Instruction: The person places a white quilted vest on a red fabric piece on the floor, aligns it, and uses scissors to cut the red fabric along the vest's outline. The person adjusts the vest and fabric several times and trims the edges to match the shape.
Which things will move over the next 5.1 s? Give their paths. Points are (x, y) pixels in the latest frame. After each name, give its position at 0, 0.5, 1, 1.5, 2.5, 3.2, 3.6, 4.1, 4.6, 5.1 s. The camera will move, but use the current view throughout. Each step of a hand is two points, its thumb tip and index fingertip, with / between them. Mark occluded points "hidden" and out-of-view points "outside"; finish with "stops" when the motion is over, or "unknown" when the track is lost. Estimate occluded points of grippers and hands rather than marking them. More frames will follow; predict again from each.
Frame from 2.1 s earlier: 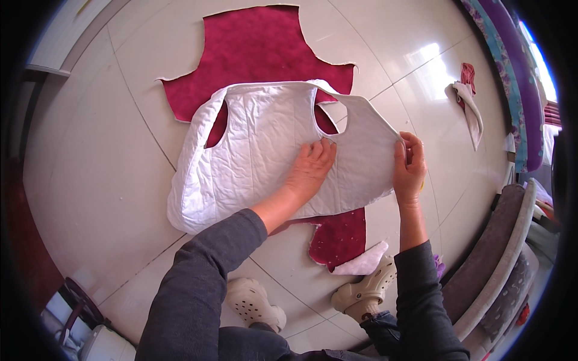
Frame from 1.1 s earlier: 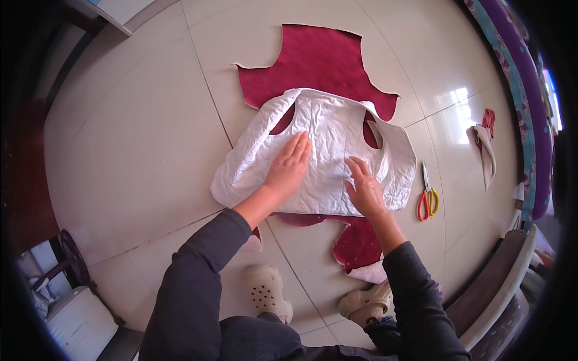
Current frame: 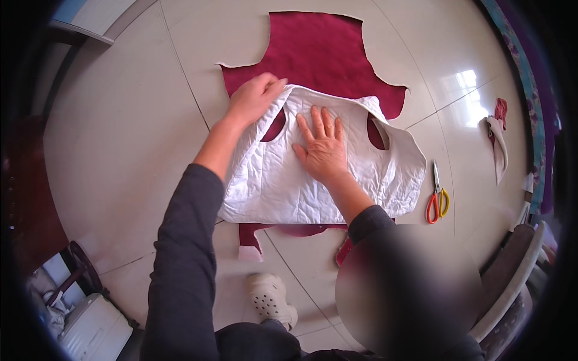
white quilted vest: (312, 167) (316, 166) (324, 154) (326, 158) (327, 157) (332, 155) (334, 150) (332, 158) (333, 159) (315, 156)
left hand: (283, 87)/(274, 89) (253, 178)/(254, 164) (258, 172)/(249, 157) (276, 183)/(271, 167) (275, 143)/(265, 135) (263, 192)/(255, 187) (266, 198)/(256, 190) (253, 204)/(247, 190) (265, 222)/(254, 190) (225, 191)/(225, 191)
right hand: (296, 144)/(300, 116) (308, 141)/(309, 109) (320, 174)/(321, 176) (317, 181)/(321, 187) (320, 186)/(329, 191) (316, 180)/(324, 179) (315, 185)/(320, 178) (311, 192)/(316, 184) (304, 170)/(307, 166) (367, 171)/(357, 162)

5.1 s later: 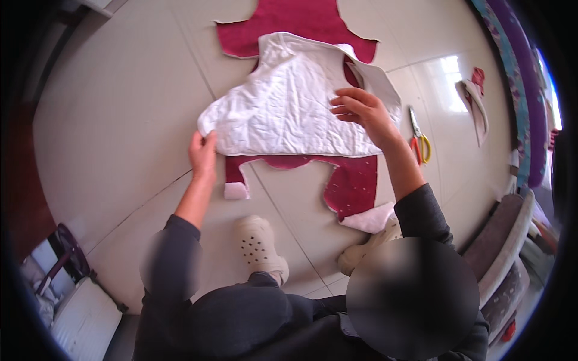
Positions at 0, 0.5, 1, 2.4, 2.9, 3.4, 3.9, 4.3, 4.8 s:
white quilted vest: (298, 99) (309, 103) (313, 102) (315, 102) (312, 103) (305, 101) (302, 95) (280, 84) (280, 84)
irregular red fabric remnant with pink backing: (348, 176) (348, 176) (348, 176) (348, 176) (348, 176) (348, 176) (328, 179) (273, 167) (273, 167)
left hand: (213, 131)/(213, 133) (233, 145)/(226, 146) (230, 146)/(226, 146) (359, 137)/(370, 118) (268, 131)/(280, 131) (266, 124)/(274, 123) (231, 118)/(242, 105) (278, 159)/(283, 153) (260, 211)/(265, 208)
right hand: (344, 97)/(336, 93) (382, 125)/(383, 123) (390, 140)/(392, 143) (381, 161)/(385, 164) (368, 147)/(365, 143) (343, 137)/(340, 134) (359, 155)/(349, 147) (382, 138)/(381, 131) (363, 147)/(362, 139)

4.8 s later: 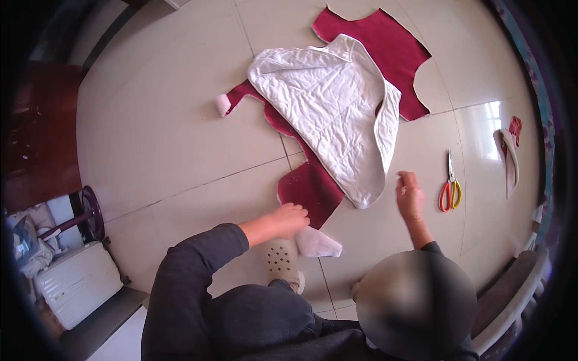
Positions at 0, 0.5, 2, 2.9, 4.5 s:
left hand: (292, 226)/(297, 224) (246, 84)/(247, 83) (250, 80)/(249, 82) (254, 82)/(252, 83) (324, 182)/(331, 179)
right hand: (399, 183)/(399, 176) (349, 198)/(353, 186) (349, 201)/(346, 192) (349, 201)/(345, 193) (373, 161)/(380, 154)

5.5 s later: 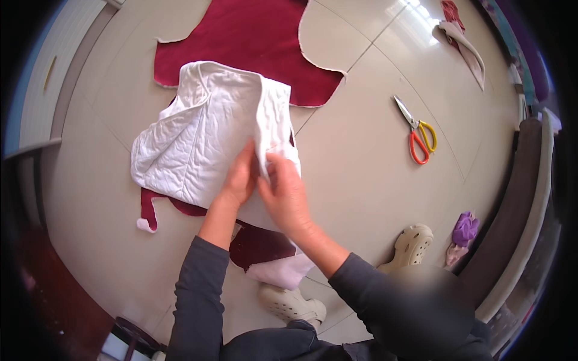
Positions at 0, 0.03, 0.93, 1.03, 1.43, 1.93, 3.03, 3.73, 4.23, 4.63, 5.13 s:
white quilted vest: (221, 140) (220, 138) (232, 148) (233, 147) (237, 149) (236, 146) (232, 143) (222, 145) (220, 148) (226, 148) (218, 148)
left hand: (248, 140)/(268, 137) (238, 136)/(265, 135) (260, 93)/(242, 77) (259, 82)/(244, 65) (253, 86)/(255, 69) (263, 87)/(261, 73) (193, 142)/(188, 121) (191, 141)/(187, 131) (180, 164)/(178, 152) (208, 162)/(206, 150) unknown
right hand: (264, 182)/(270, 157) (257, 183)/(265, 158) (268, 192)/(274, 161) (269, 193)/(273, 161) (270, 193)/(273, 161) (270, 192)/(273, 161) (288, 190)/(287, 157) (290, 188)/(290, 156) (286, 187)/(286, 156) (282, 182)/(283, 151) (276, 181)/(276, 150)

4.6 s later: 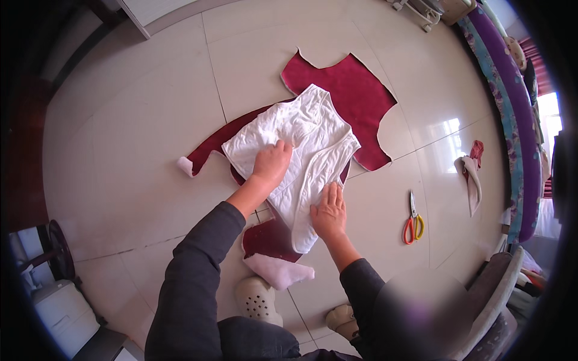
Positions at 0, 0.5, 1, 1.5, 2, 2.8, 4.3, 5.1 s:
left hand: (279, 158)/(284, 149) outside outside (298, 241)/(287, 225) (279, 214)/(276, 206) (262, 187)/(257, 184) (252, 177)/(240, 170) (259, 187)/(255, 183)
right hand: (313, 207)/(328, 186) (309, 203)/(323, 182) (311, 201)/(323, 181) (334, 161)/(332, 150) (346, 144)/(344, 141) (346, 127)/(347, 123) (336, 128)/(339, 129) (334, 127)/(338, 127)

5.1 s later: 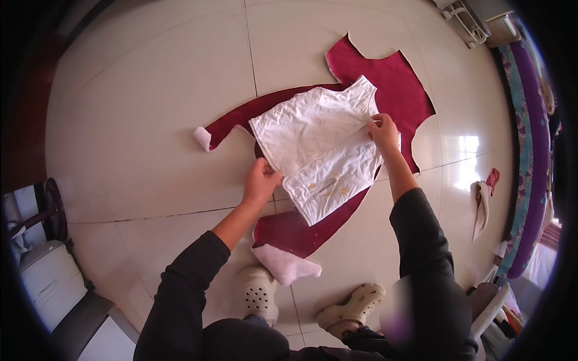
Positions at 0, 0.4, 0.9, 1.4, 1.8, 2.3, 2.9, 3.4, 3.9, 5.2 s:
white quilted vest: (322, 149) (325, 146) (328, 142) (328, 142) (324, 139) (321, 139) (320, 141) (327, 138) (326, 139) (326, 144)
left hand: (279, 172)/(275, 167) (281, 170)/(274, 166) (265, 173)/(268, 170) (293, 206)/(290, 205) (300, 212)/(285, 203) (301, 208)/(296, 203) (299, 207)/(297, 204) (307, 206)/(303, 206) (307, 202)/(300, 203) (293, 134)/(276, 114)
right hand: (368, 122)/(371, 122) (352, 190)/(352, 186) (357, 248)/(358, 246) (351, 222)/(349, 219) (415, 232)/(420, 225) (415, 234)/(422, 227) (383, 130)/(384, 124) (382, 119)/(385, 118) (374, 114)/(378, 108) (308, 124)/(308, 99)

